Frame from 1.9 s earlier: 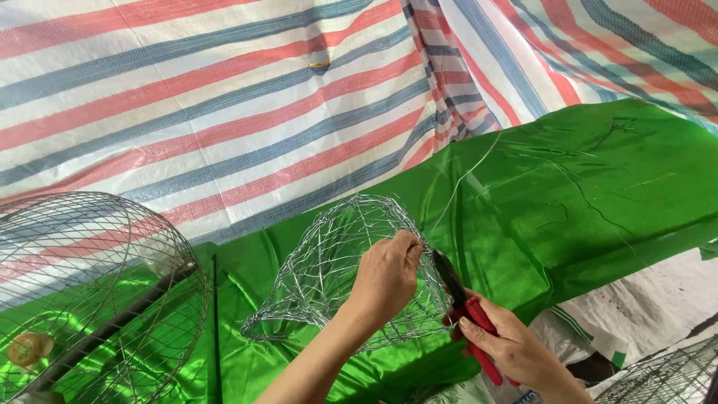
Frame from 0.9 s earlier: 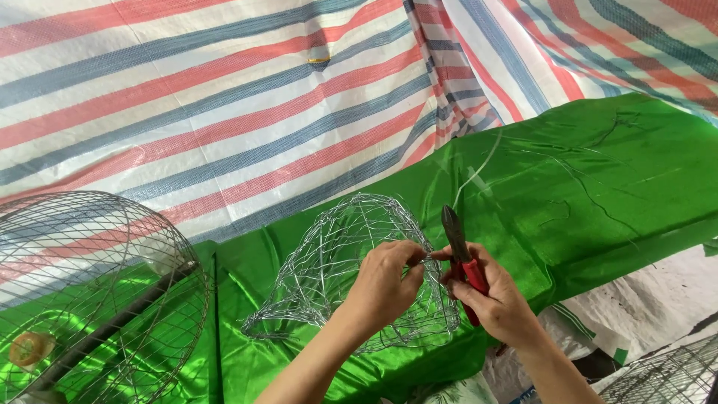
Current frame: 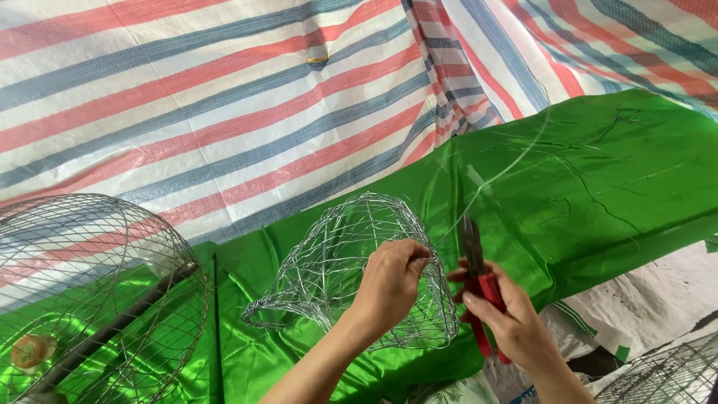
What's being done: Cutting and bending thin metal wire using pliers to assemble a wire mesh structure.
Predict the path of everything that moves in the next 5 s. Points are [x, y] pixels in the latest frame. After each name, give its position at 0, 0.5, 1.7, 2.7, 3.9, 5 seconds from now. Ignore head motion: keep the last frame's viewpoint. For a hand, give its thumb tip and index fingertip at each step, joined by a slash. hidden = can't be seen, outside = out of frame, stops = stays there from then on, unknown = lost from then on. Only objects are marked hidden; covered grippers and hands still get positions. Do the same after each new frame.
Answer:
red-handled pliers: [479, 281] [468, 310] [461, 309] [468, 317] [467, 311] [470, 316]
long thin wire strand: [482, 186] [483, 184] [479, 187] [509, 220] [509, 209] [483, 195]
left hand: [426, 259]/[430, 258] [422, 258]/[422, 266] [421, 259]/[419, 260] [436, 277]/[425, 268] [425, 262]/[416, 275] [430, 251]/[420, 272]
right hand: [467, 295]/[455, 268] [465, 330]/[449, 293] [453, 325]/[438, 307] [457, 330]/[446, 307] [459, 326]/[448, 307] [461, 335]/[450, 313]

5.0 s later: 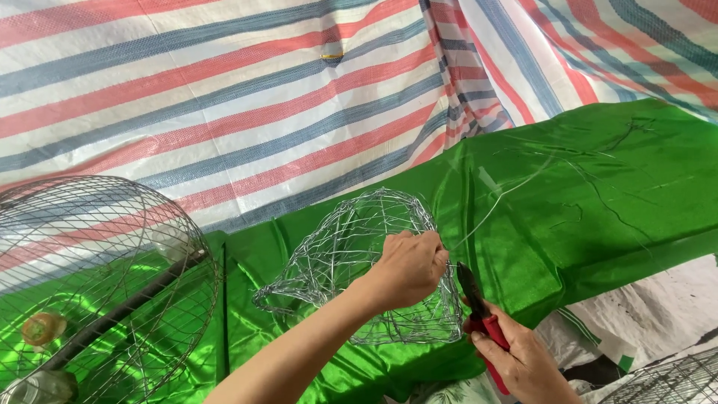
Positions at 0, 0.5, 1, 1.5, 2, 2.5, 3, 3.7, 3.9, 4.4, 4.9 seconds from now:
red-handled pliers: [481, 315] [484, 314] [477, 311] [482, 290] [512, 274] [503, 266] [506, 263] [520, 276] [523, 274] [517, 276] [515, 273]
cone-shaped silver wire mesh frame: [368, 267] [371, 269] [369, 269] [369, 272] [370, 275] [374, 275] [372, 276] [373, 283] stops
long thin wire strand: [503, 194] [514, 189] [509, 181] [487, 168] [483, 161] [480, 156] [480, 155] [477, 160] stops
left hand: [446, 248]/[435, 268] [455, 255]/[445, 268] [453, 247]/[443, 262] [448, 236]/[443, 256] [456, 234]/[446, 255] [452, 226]/[444, 250] [452, 230]/[444, 253] [455, 233]/[449, 256] [457, 236]/[455, 252] [459, 240]/[455, 259] [458, 238]/[450, 261]
right hand: [472, 334]/[461, 312] [477, 330]/[469, 301] [470, 327]/[459, 302] [478, 312]/[474, 289] [521, 279]/[521, 245] [519, 300]/[501, 243] [530, 279]/[508, 237] [529, 308]/[509, 274] [537, 306]/[517, 251] [536, 302]/[518, 248] [532, 294]/[518, 244]

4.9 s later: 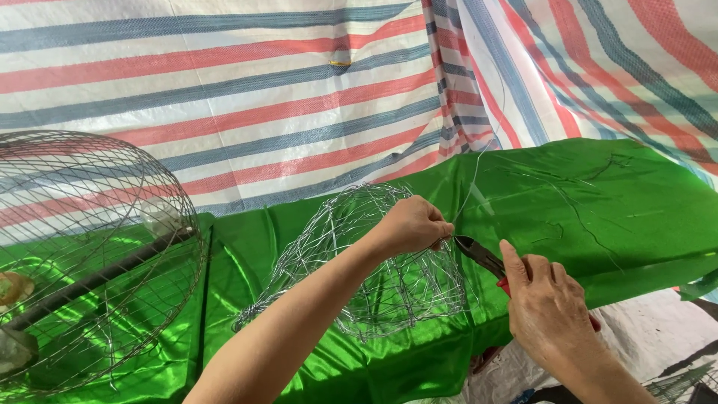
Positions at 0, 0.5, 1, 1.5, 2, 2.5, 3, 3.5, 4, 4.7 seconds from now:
red-handled pliers: [501, 270] [501, 274] [500, 274] [508, 279] [508, 288] [505, 281] [504, 269] [486, 190] [467, 160] [472, 192]
cone-shaped silver wire mesh frame: [366, 265] [363, 263] [365, 264] [364, 263] [365, 264] [366, 265] [366, 268] [410, 259] [388, 245] [387, 257]
left hand: [453, 227]/[444, 248] [452, 227]/[447, 244] [454, 228]/[444, 250] [453, 228]/[442, 248] [454, 228]/[439, 250] [454, 230]/[438, 252] [455, 232]/[445, 254] [436, 165]/[435, 176] [416, 141]/[416, 151] [425, 172]/[425, 187]
right hand: [516, 292]/[506, 242] [505, 299]/[506, 243] [515, 298]/[509, 244] [513, 309]/[522, 278] [496, 301]/[480, 272] [502, 299]/[505, 249] [518, 289]/[510, 241] [513, 207]/[496, 177] [487, 162]/[476, 138] [493, 224]/[479, 177]

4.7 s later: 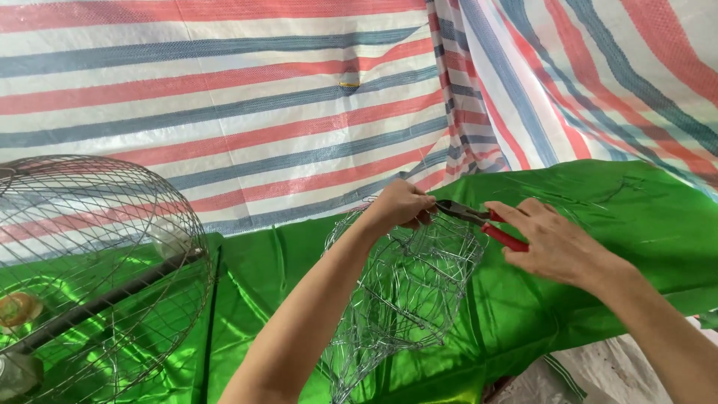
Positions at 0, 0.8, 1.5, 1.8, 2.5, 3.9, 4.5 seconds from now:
red-handled pliers: [485, 221] [478, 235] [488, 235] [489, 239] [502, 241] [429, 187] [425, 192]
cone-shaped silver wire mesh frame: [397, 286] [396, 294] [398, 301] [399, 302] [395, 301] [393, 280] [392, 279]
left hand: [436, 199]/[436, 214] [434, 208]/[431, 220] [446, 218]/[434, 230] [445, 220]/[442, 225] [435, 220]/[435, 223] [425, 224]/[415, 205] [432, 224]/[417, 235]
right hand: [506, 255]/[492, 205] [492, 253]/[498, 214] [534, 230]/[496, 216] [540, 233]/[497, 220] [537, 274]/[527, 218] [416, 218]/[419, 209] [416, 219]/[415, 209]

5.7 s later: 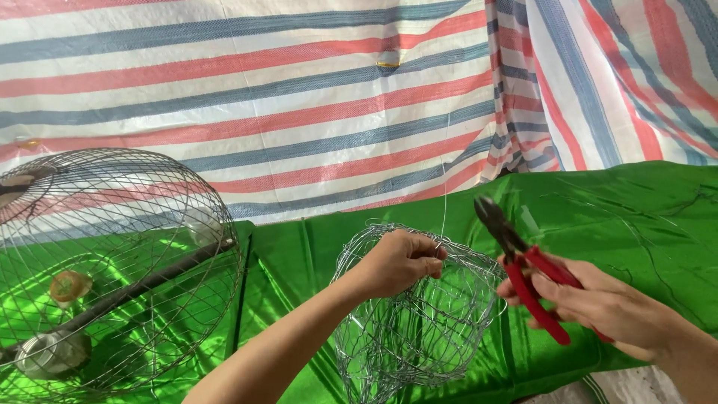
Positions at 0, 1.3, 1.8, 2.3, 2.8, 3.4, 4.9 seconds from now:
red-handled pliers: [522, 261] [514, 294] [510, 298] [494, 303] [488, 294] [490, 297] [496, 304]
cone-shaped silver wire mesh frame: [413, 312] [407, 314] [405, 318] [402, 317] [396, 318] [400, 317] [408, 324]
left hand: [442, 264]/[447, 264] [442, 267]/[444, 281] [448, 272]/[451, 285] [441, 272]/[448, 278] [434, 267]/[433, 291] [436, 265]/[433, 287] [445, 271]/[449, 283]
right hand: [533, 278]/[501, 274] [513, 309]/[542, 335] [508, 314]/[533, 339] [497, 316]/[491, 334] [490, 313]/[502, 336] [492, 318]/[477, 272] [498, 327]/[477, 306]

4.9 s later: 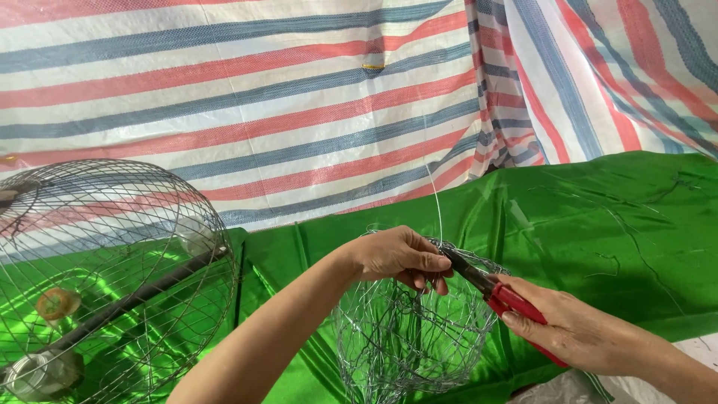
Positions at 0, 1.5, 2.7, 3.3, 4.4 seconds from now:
right hand: [501, 316]/[478, 297] [505, 316]/[487, 311] [512, 323]/[497, 279] [518, 325]/[500, 284] [511, 325]/[496, 271]

